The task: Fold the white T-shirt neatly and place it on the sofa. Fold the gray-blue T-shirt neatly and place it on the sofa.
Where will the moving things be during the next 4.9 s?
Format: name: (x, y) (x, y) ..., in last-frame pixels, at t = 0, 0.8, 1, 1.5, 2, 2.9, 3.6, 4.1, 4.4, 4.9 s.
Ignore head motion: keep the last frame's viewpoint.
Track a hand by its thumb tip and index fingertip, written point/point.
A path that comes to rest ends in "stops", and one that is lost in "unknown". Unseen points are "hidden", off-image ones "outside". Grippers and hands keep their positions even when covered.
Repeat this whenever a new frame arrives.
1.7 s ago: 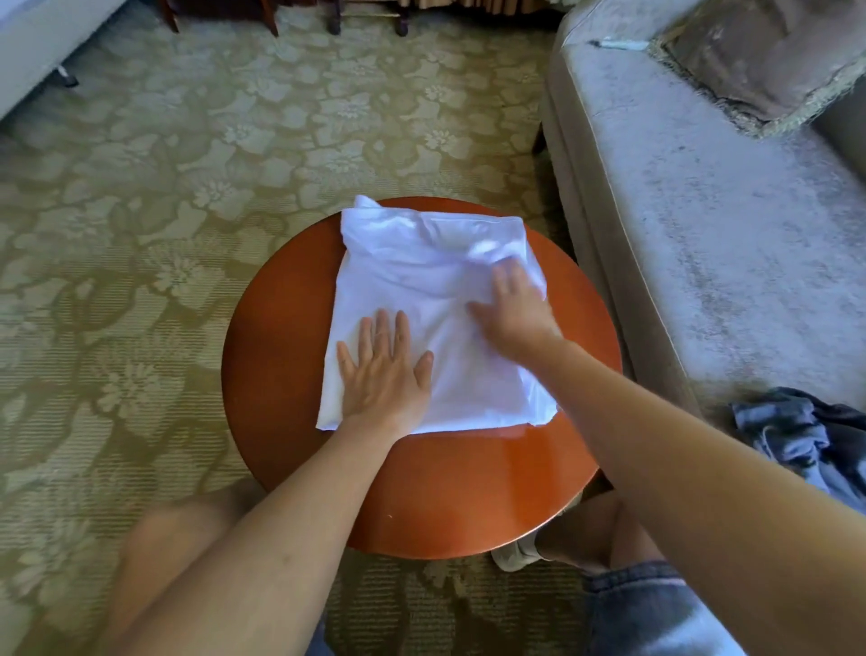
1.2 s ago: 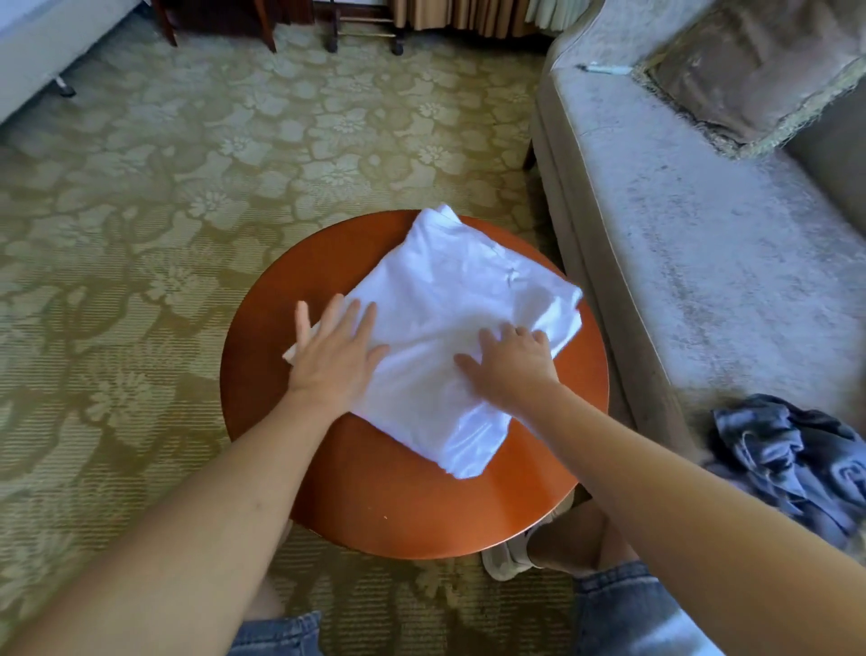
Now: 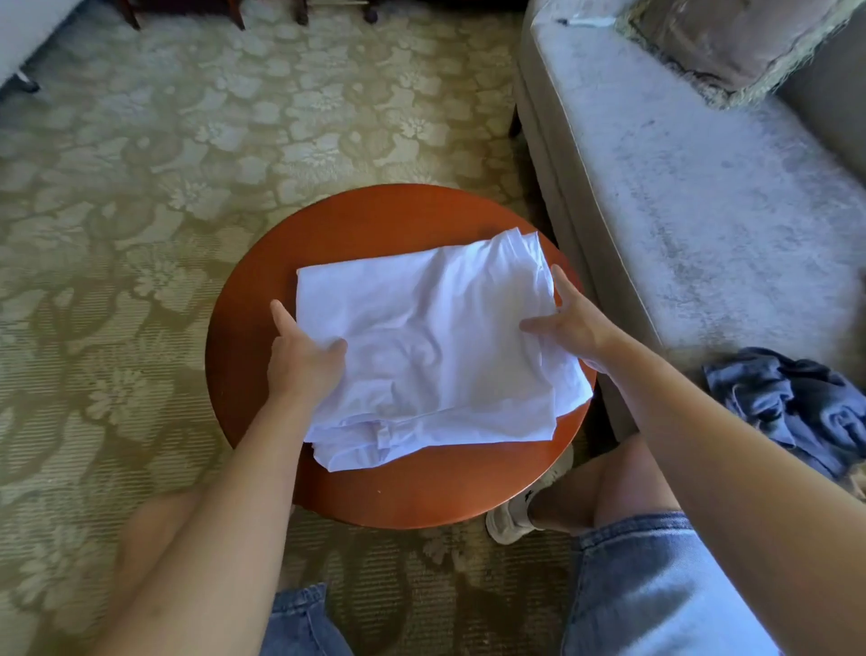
folded white T-shirt: (436, 349) (434, 361) (435, 362) (474, 395) (591, 358) outside outside stops
gray-blue T-shirt: (792, 403) (792, 403) (792, 403) (792, 403) (792, 403) (792, 403) (792, 403) (792, 403) (792, 403) (750, 453)
left hand: (335, 339)/(270, 300) (339, 353)/(315, 310) (337, 357)/(322, 313) (361, 351)/(362, 298) (526, 333)/(510, 248) outside outside outside (796, 418)/(779, 373) (750, 389)/(731, 346)
right hand: (517, 325)/(556, 265) (521, 341)/(526, 321) (534, 353)/(533, 323) (611, 382)/(618, 320) (812, 395)/(845, 315) unknown

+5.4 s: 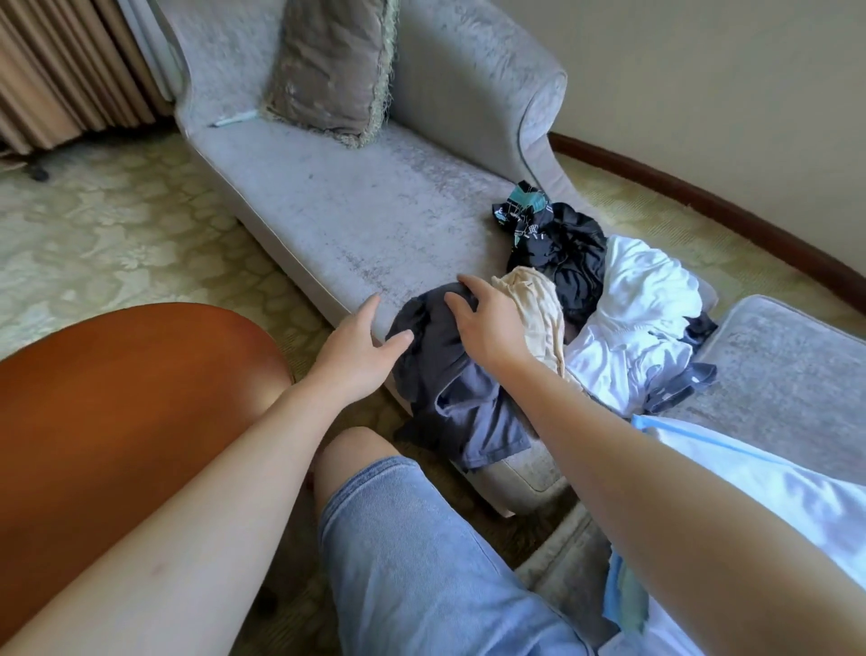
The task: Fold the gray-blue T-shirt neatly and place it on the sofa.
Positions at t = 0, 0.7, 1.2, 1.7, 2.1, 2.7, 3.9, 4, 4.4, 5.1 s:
gray-blue T-shirt: (453, 372) (324, 302) outside outside outside outside (27, 559) (33, 560) outside outside
left hand: (409, 328)/(376, 287) (275, 209)/(219, 129) outside outside outside outside outside outside outside unknown
right hand: (451, 291)/(458, 274) outside outside outside outside outside (111, 479)/(140, 484) (124, 476)/(156, 480) (100, 398)/(58, 417) unknown

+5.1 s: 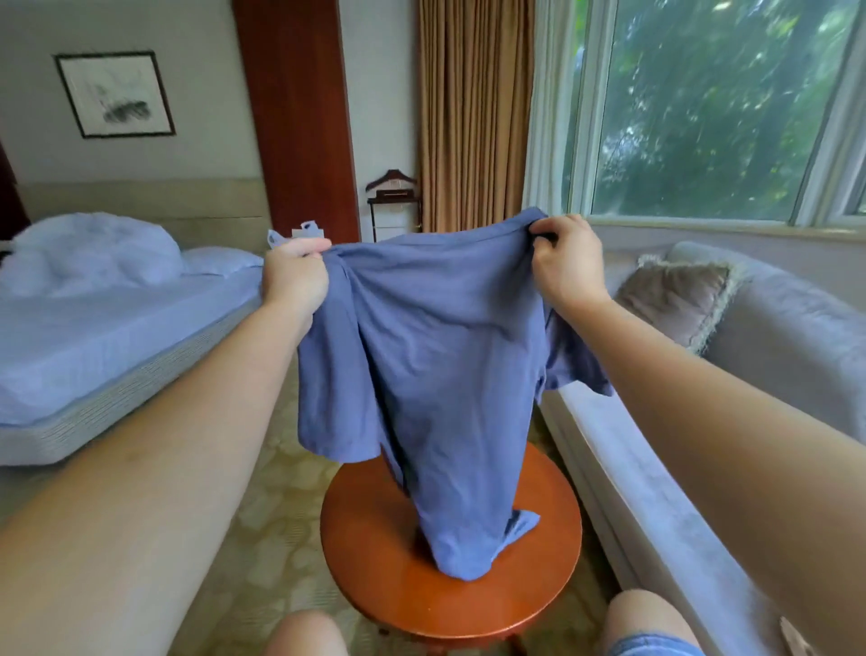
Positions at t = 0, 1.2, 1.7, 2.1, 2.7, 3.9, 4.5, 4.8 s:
gray-blue T-shirt: (447, 372) (465, 532) (455, 520) (424, 445) (446, 346) (447, 482) (446, 520) (457, 529)
left hand: (308, 257)/(326, 240) (419, 504)/(396, 493) (403, 464)/(406, 454) (376, 368)/(379, 359) (328, 199)/(334, 197) (380, 360)/(384, 361) (424, 446)/(409, 432) (424, 484)/(409, 466)
right hand: (549, 241)/(532, 228) (462, 441)/(468, 426) (466, 426)/(463, 418) (488, 362)/(483, 358) (553, 194)/(553, 201) (502, 355)/(506, 360) (461, 465)/(472, 446) (480, 478)/(497, 461)

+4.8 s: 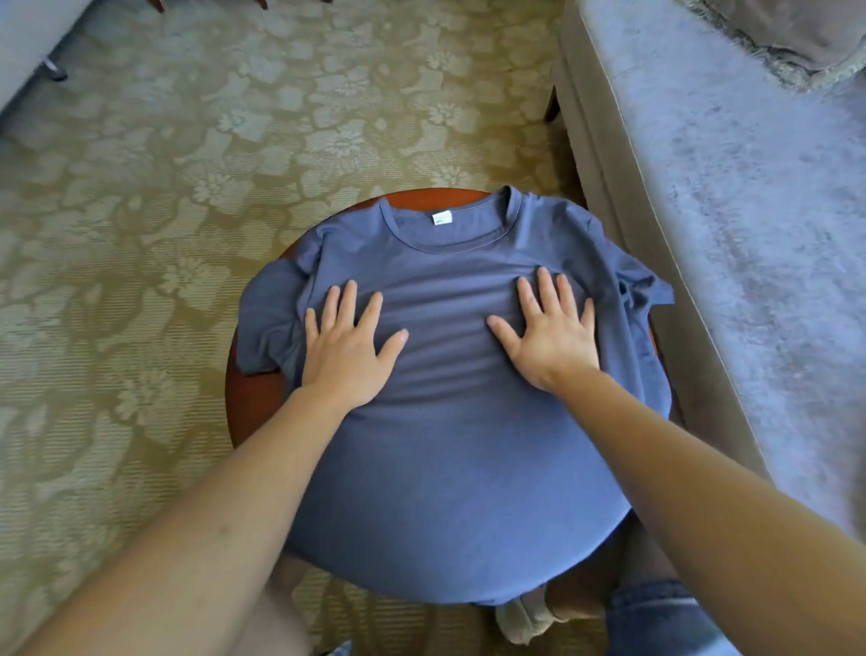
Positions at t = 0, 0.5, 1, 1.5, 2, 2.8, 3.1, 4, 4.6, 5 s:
gray-blue T-shirt: (453, 392) (469, 389) (487, 391) (490, 386) (486, 388) (493, 393) (491, 394) (466, 396) (463, 394) (438, 394)
left hand: (400, 327)/(374, 289) (410, 296)/(383, 272) (304, 276)/(246, 256) (314, 257)/(269, 229) (301, 257)/(287, 255) (286, 277)/(258, 249) (275, 309)/(231, 274) (271, 310)/(252, 224) (375, 317)/(342, 281) (318, 327)/(284, 290)
right hand: (495, 315)/(525, 277) (500, 295)/(546, 273) (414, 310)/(440, 271) (412, 308)/(439, 268) (412, 309)/(439, 268) (411, 310)/(439, 270) (391, 314)/(421, 272) (414, 344)/(447, 294) (409, 344)/(450, 293) (348, 357)/(390, 305)

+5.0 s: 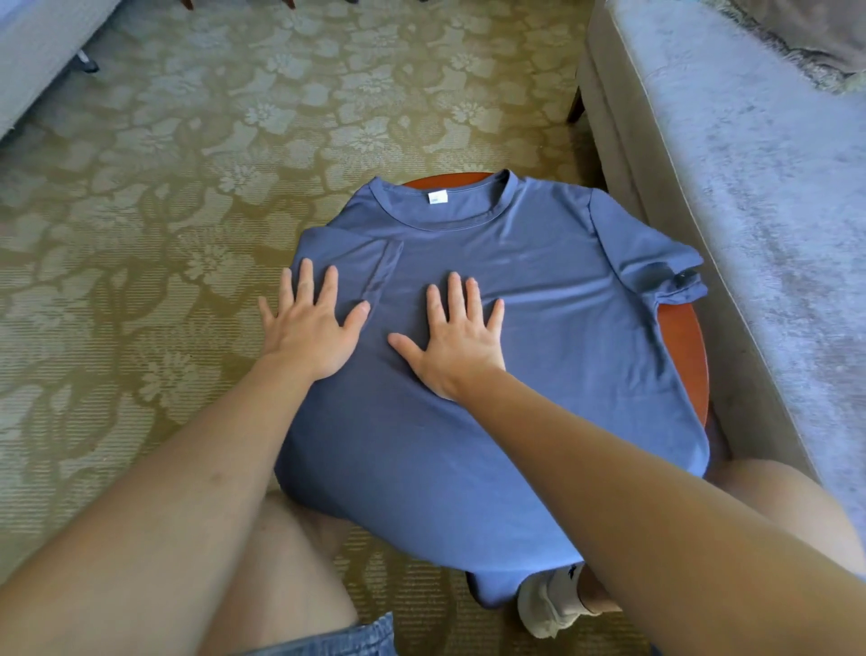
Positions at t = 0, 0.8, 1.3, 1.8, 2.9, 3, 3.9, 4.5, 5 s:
gray-blue T-shirt: (480, 372) (465, 373) (461, 375) (463, 372) (467, 371) (467, 371) (468, 371) (495, 361) (492, 366)
left hand: (364, 301)/(329, 265) (567, 302)/(533, 262) (564, 301)/(532, 261) (561, 301)/(530, 263) (562, 300)/(530, 262) (560, 299)/(528, 260) (499, 280)/(475, 241) (408, 276)/(362, 246) (387, 261)/(340, 239)
right hand: (396, 330)/(434, 282) (666, 299)/(691, 286) (668, 279)/(670, 277) (712, 285)/(706, 260) (676, 266)/(692, 200) (659, 267)/(663, 199) (579, 291)/(600, 262) (594, 268)/(622, 242) (609, 255)/(640, 228)

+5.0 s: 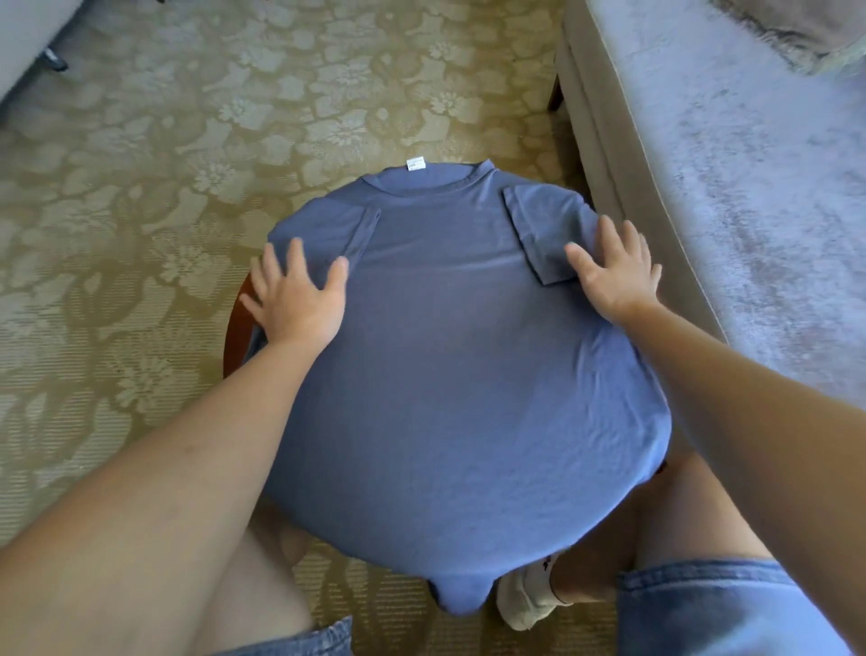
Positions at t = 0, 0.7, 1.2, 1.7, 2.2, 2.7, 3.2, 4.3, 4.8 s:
gray-blue T-shirt: (453, 365) (449, 410) (457, 410) (440, 316) (440, 320) (441, 330) (446, 362) (464, 426) (481, 471)
left hand: (340, 261)/(293, 239) (261, 455)/(185, 435) (241, 346)/(253, 313) (331, 364)/(278, 314) (284, 396)/(237, 363) (274, 427)/(232, 364) (325, 448)/(322, 444) (380, 532)/(377, 476) (336, 527)/(323, 552)
right hand: (569, 248)/(602, 219) (651, 433)/(683, 399) (668, 325)/(641, 294) (609, 359)/(618, 314) (631, 374)/(642, 344) (639, 400)/(640, 412) (657, 418)/(651, 415) (642, 473)/(631, 502) (695, 464)/(655, 467)

